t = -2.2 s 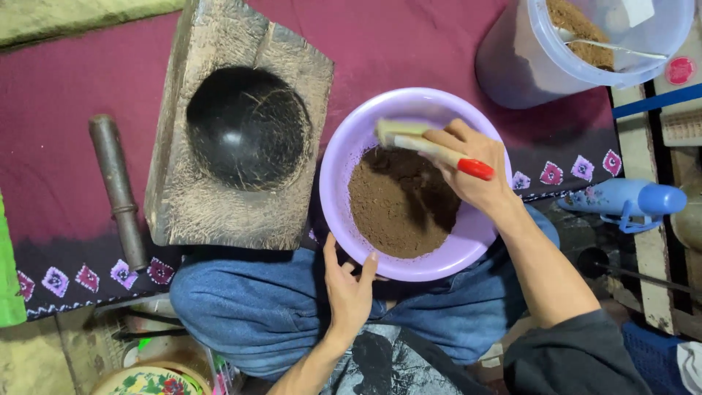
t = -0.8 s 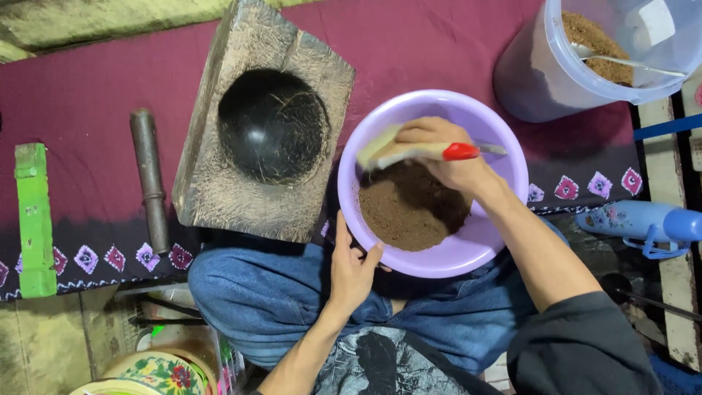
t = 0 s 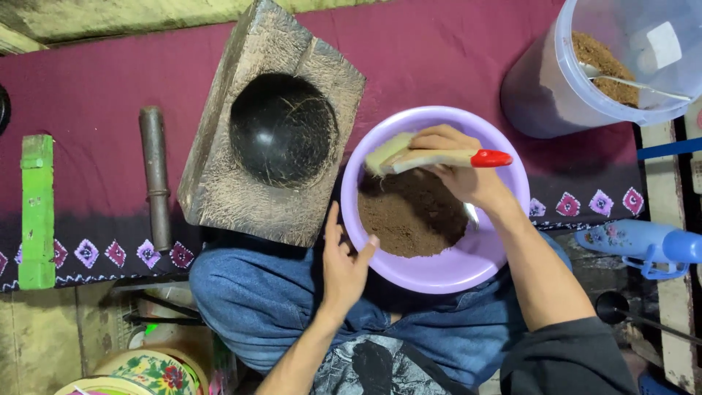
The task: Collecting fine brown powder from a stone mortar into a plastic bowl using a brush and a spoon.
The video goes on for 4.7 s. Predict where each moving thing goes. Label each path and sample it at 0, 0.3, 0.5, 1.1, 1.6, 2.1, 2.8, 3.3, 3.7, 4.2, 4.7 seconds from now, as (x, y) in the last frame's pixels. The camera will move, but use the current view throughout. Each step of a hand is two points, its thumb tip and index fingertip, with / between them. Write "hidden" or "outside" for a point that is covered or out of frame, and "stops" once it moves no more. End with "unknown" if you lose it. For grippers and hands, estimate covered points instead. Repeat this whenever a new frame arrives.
wooden brush with red tip: (428, 158) (413, 181) (414, 168) (399, 200) (400, 206) (406, 195) (410, 162) (448, 151) (442, 150) (492, 192) (467, 214)
left hand: (373, 241)/(333, 203) (372, 242)/(338, 197) (379, 254)/(337, 213) (369, 252)/(332, 203) (370, 260)/(330, 210) (373, 265)/(331, 223) (372, 263)/(329, 220) (372, 262)/(329, 218) (371, 263)/(328, 219) (396, 218)/(399, 205) (406, 179)/(409, 180)
right hand: (415, 169)/(405, 152) (407, 187)/(393, 174) (404, 176)/(389, 161) (399, 202)/(371, 199) (398, 212)/(375, 203) (398, 204)/(383, 191) (405, 177)/(398, 156) (438, 167)/(438, 152) (451, 171)/(455, 157) (459, 206)/(468, 208) (439, 221)/(456, 223)

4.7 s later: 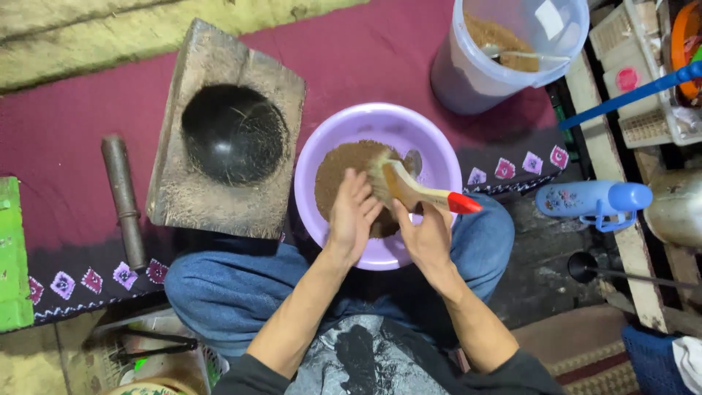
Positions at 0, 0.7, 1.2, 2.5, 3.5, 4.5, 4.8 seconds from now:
wooden brush with red tip: (417, 192) (419, 195) (411, 198) (414, 201) (425, 188) (474, 175) (501, 158)
left hand: (349, 166)/(361, 170) (342, 156)/(364, 162) (316, 151)/(355, 156) (295, 152)/(335, 149) (310, 177)/(361, 177) (338, 197)/(355, 183) (353, 186)/(372, 198)
right hand: (393, 202)/(409, 202) (397, 212)/(414, 219) (393, 213)/(411, 224) (389, 215)/(409, 225) (402, 203)/(419, 216) (452, 192)/(459, 200) (488, 161)/(487, 172)

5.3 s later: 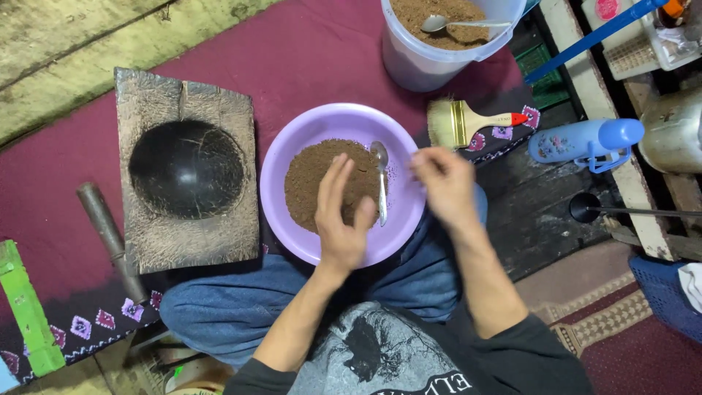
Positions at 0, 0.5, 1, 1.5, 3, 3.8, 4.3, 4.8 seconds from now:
purple plastic bowl: (342, 185) (342, 185) (342, 185) (342, 185) (342, 185) (342, 185) (342, 185) (360, 179)
left hand: (375, 201)/(358, 164) (383, 220)/(349, 159) (341, 202)/(364, 180) (264, 229)/(237, 222) (193, 231)/(139, 224) (190, 228)/(139, 223) (231, 236)/(214, 238) (319, 229)/(297, 216)
right hand: (419, 154)/(414, 156) (372, 170)/(348, 152) (342, 199)/(345, 154) (373, 197)/(383, 193) (217, 208)/(213, 188) (233, 200)/(225, 206) (360, 206)/(367, 208) (408, 187)/(416, 175)

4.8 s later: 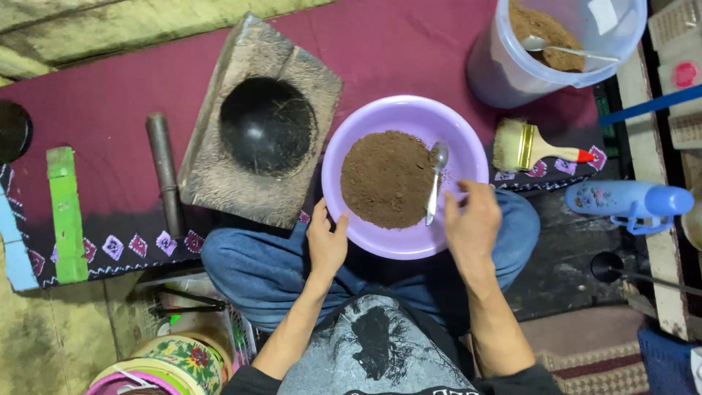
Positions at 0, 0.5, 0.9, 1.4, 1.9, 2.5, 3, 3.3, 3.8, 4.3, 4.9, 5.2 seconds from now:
purple plastic bowl: (405, 177) (408, 163) (411, 144) (427, 87) (417, 89) (421, 119) (421, 143) (421, 143) (421, 143) (421, 143) (419, 129) (417, 130)
small metal spoon: (435, 181) (437, 160) (447, 150) (445, 132) stops
left hand: (350, 215)/(330, 197) (353, 209)/(341, 200) (357, 198)/(346, 191) (366, 151)/(352, 147) (361, 149)/(347, 143) (364, 171)/(353, 165) (380, 214)/(395, 190) (384, 215)/(395, 203) (376, 215)/(385, 215) (383, 217)/(381, 209) (357, 200)/(351, 198) (247, 211)/(237, 219)
right hand: (446, 196)/(458, 186) (440, 194)/(439, 183) (455, 172)/(457, 161) (459, 136)/(483, 122) (452, 155)/(484, 138) (459, 169)/(483, 155) (493, 179)/(505, 165) (530, 186)/(537, 178) (453, 209)/(452, 200) (523, 203)/(520, 189) (464, 166)/(479, 159) (427, 207)/(416, 215)

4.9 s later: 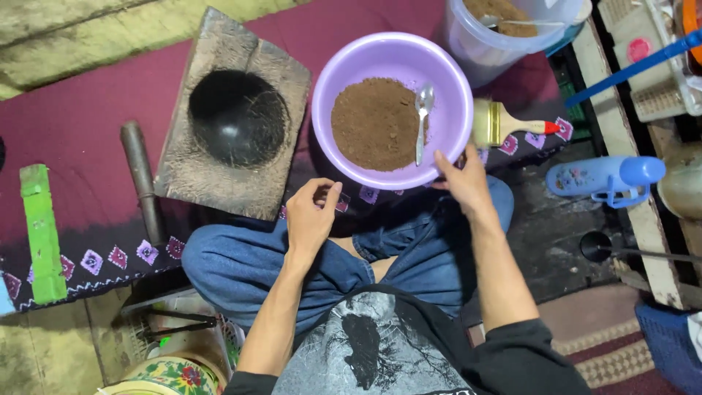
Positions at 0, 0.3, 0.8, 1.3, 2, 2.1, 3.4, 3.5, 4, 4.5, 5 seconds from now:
purple plastic bowl: (392, 111) (390, 111) (393, 113) (393, 113) (393, 113) (393, 113) (393, 113) (393, 113) (393, 113) (403, 109) (389, 73)
rectangular block mortar: (236, 118) (236, 118) (229, 128) (208, 122) (219, 115) (223, 112) (231, 123) (234, 124) (234, 129) (237, 114) (237, 114)
left hand: (337, 185)/(331, 185) (224, 196)/(213, 204) (182, 186)/(154, 174) (149, 184)/(139, 177) (169, 178)/(146, 175) (179, 178)/(155, 177) (207, 197)/(183, 199) (207, 197)/(185, 199) (203, 195)/(172, 193) (315, 193)/(316, 187) (384, 152)/(372, 137)
right hand: (440, 150)/(455, 144) (409, 192)/(398, 202) (251, 192)/(273, 162) (219, 196)/(257, 153) (239, 189)/(259, 155) (243, 182)/(263, 149) (237, 188)/(279, 133) (240, 192)/(283, 138) (302, 208)/(310, 184) (422, 162)/(432, 164) (403, 134)/(425, 129)

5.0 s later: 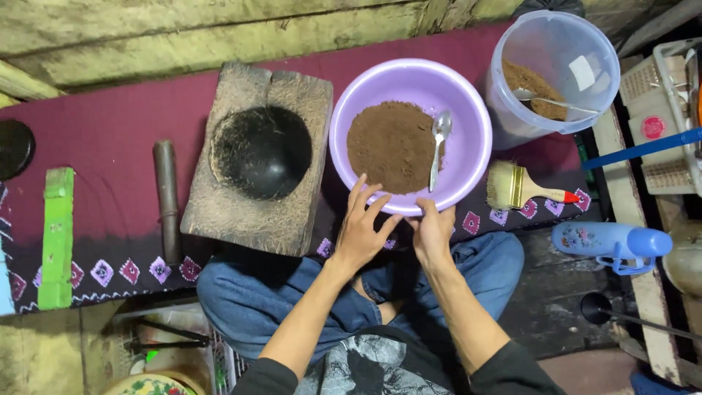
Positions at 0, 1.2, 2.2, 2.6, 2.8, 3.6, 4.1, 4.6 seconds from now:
purple plastic bowl: (410, 136) (393, 72) stops
rectangular block mortar: (259, 156) (259, 156) (252, 173) (290, 198) (312, 213) (325, 224) (311, 199) (309, 198)
left hand: (400, 214)/(389, 197) (353, 221)/(350, 215) (193, 224)/(172, 215) (214, 230)/(201, 210) (231, 227)/(221, 204) (249, 208)/(249, 182) (232, 194)/(235, 164) (234, 181)/(227, 155)
right hand: (417, 194)/(439, 189) (390, 134)/(396, 131) (305, 135)/(321, 112) (355, 189)/(384, 170) (380, 213)/(406, 199) (412, 263)/(427, 232) (387, 254)/(404, 219) (392, 243)/(403, 218)

